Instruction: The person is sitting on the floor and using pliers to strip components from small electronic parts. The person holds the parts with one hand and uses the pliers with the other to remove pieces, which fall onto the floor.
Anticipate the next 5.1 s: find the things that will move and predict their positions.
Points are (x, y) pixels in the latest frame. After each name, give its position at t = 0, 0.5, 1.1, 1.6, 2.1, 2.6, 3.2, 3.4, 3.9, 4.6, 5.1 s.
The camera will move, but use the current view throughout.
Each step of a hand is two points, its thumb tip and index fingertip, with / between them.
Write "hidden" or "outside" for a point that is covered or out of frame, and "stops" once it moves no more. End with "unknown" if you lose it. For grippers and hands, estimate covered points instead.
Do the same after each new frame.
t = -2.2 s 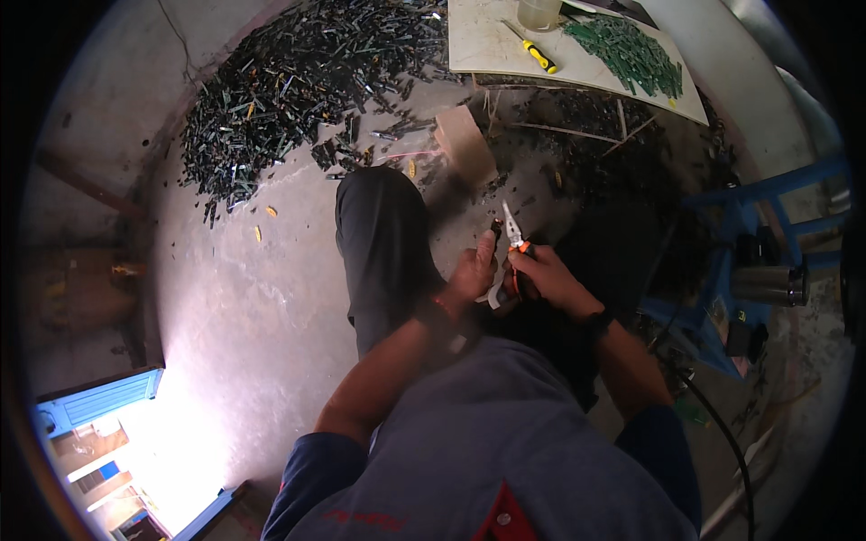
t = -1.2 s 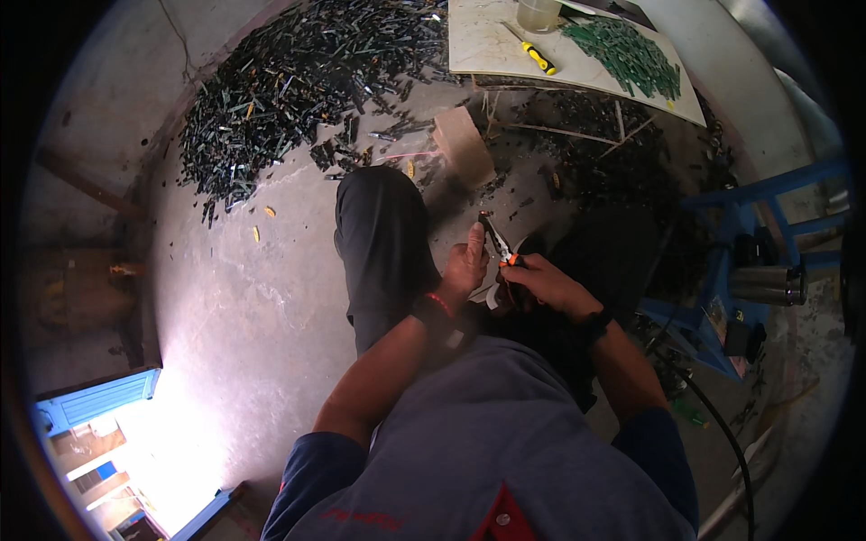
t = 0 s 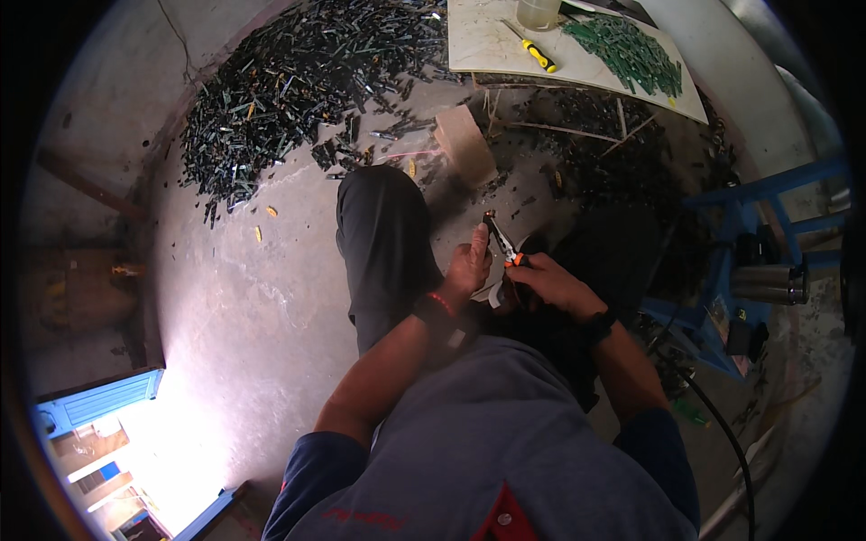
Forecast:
orange and black needle-nose pliers: (514, 258) (515, 256) (507, 255) (512, 250) (507, 247) (502, 250) (506, 256) (516, 251) (507, 249) (498, 252) (504, 256)
right hand: (510, 270)/(513, 287) (510, 263)/(512, 285) (509, 263)/(504, 282) (510, 263)/(519, 262) (512, 261)/(518, 256) (509, 265)/(513, 256) (506, 275)/(505, 276) (515, 268)/(518, 262) (511, 268)/(517, 259) (502, 271)/(506, 260) (505, 273)/(496, 278)

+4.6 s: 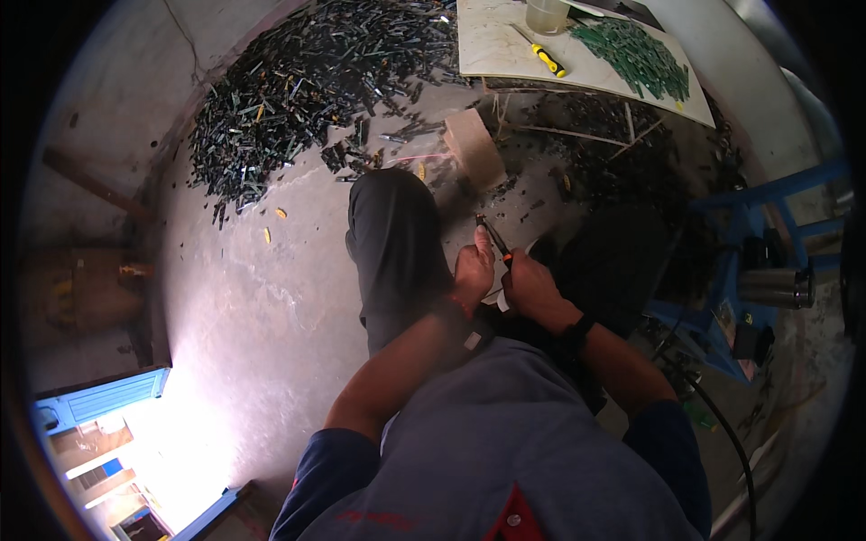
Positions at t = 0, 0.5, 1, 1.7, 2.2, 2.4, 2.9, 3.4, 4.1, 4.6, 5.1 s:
orange and black needle-nose pliers: (507, 256) (514, 259) (520, 261) (525, 263) (525, 262) (525, 262) (524, 260) (522, 266) (525, 265) (534, 253) (530, 253)
small black electronic part: (480, 226) (489, 228) stops
right hand: (511, 274)/(516, 264) (515, 277)/(506, 281) (527, 275)/(512, 293) (532, 277)/(516, 293) (531, 274)/(514, 290) (530, 274)/(516, 292) (533, 264)/(517, 283) (528, 268)/(518, 287) (528, 275)/(516, 291) (534, 284)/(515, 273) (531, 273)/(532, 257)

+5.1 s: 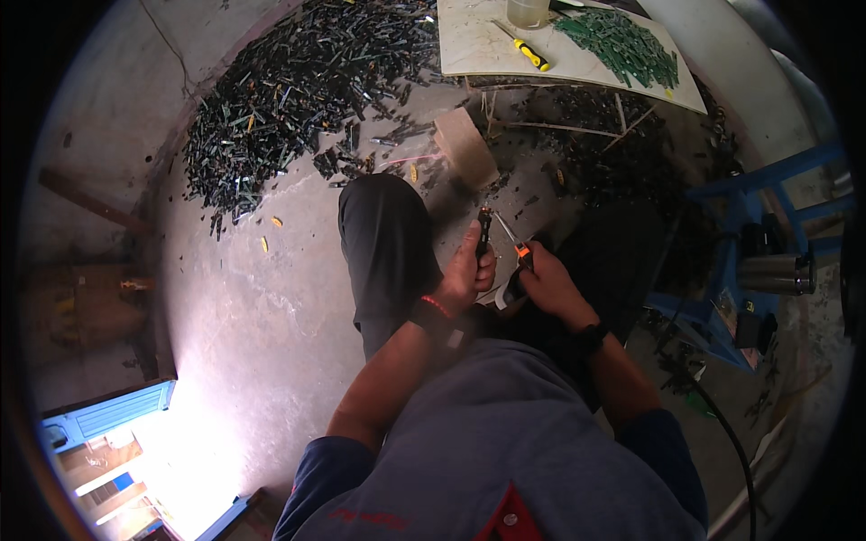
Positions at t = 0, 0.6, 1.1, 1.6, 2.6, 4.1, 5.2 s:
right hand: (524, 270)/(525, 254) (514, 272)/(514, 261) (509, 276)/(507, 272) (513, 278)/(498, 275) (532, 263)/(514, 255) (520, 272)/(524, 245) (518, 270)/(523, 253)

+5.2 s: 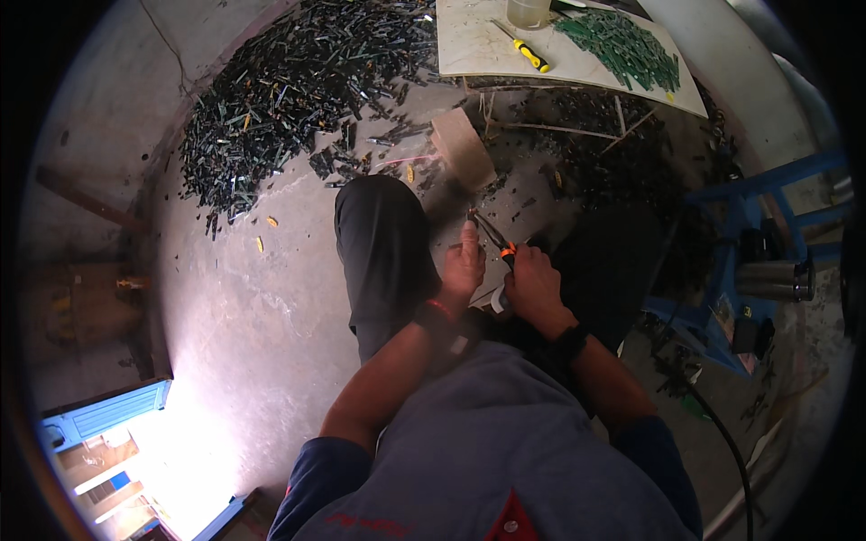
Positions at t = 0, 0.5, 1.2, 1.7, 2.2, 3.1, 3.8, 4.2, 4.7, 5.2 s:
small black electronic part: (471, 220) (473, 221) (472, 220) (476, 225) (471, 220) (473, 223) (482, 230) stops
left hand: (465, 221)/(475, 260) (471, 224)/(479, 266) (473, 223)/(479, 261) (467, 222)/(465, 261) (472, 252)/(462, 233) (473, 227)/(478, 264) stops
right hand: (514, 274)/(521, 257) (514, 275)/(520, 255) (503, 284)/(498, 278) (513, 277)/(509, 265) (510, 277)/(514, 257) (513, 275)/(515, 258) (515, 294)/(496, 288) (519, 291)/(499, 291) (525, 285)/(505, 290) (524, 267)/(507, 290)

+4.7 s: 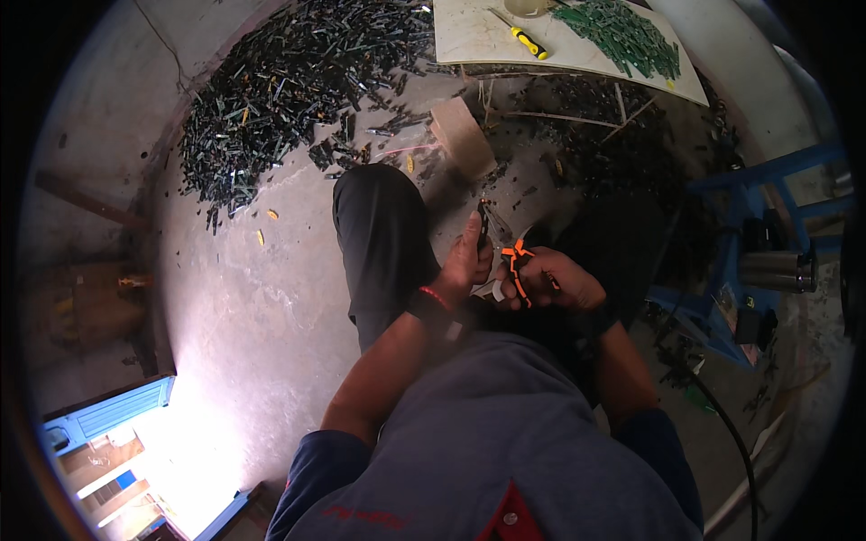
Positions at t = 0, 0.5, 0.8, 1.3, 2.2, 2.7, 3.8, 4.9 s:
orange and black needle-nose pliers: (514, 249) (514, 250) (514, 249) (510, 250) (500, 242) (497, 250) (504, 242) (509, 243)
right hand: (526, 272)/(506, 277) (525, 254)/(508, 277) (521, 256)/(509, 278) (508, 271)/(510, 271) (511, 261)/(514, 250) (501, 275)/(498, 272) (513, 261)/(518, 247) (515, 268)/(521, 256)

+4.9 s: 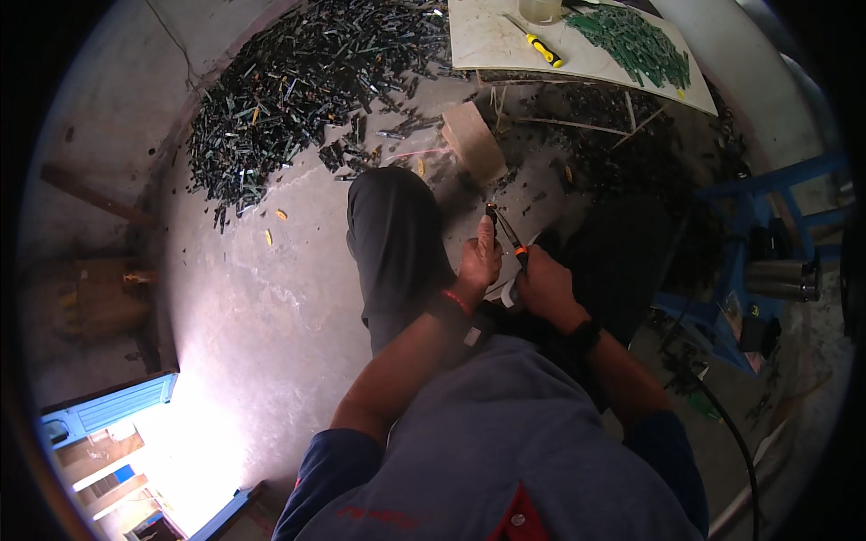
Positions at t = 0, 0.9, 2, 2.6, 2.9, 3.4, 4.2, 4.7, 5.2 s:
left hand: (483, 215)/(487, 251) (485, 219)/(491, 262) (482, 219)/(488, 259) (479, 217)/(499, 261) (477, 215)/(495, 262) (485, 216)/(508, 250) (490, 218)/(515, 252) stops
right hand: (525, 274)/(532, 262) (523, 270)/(526, 255) (530, 275)/(512, 280) (522, 268)/(496, 278) (515, 265)/(492, 276) (516, 266)/(492, 279) (524, 267)/(496, 283) stops

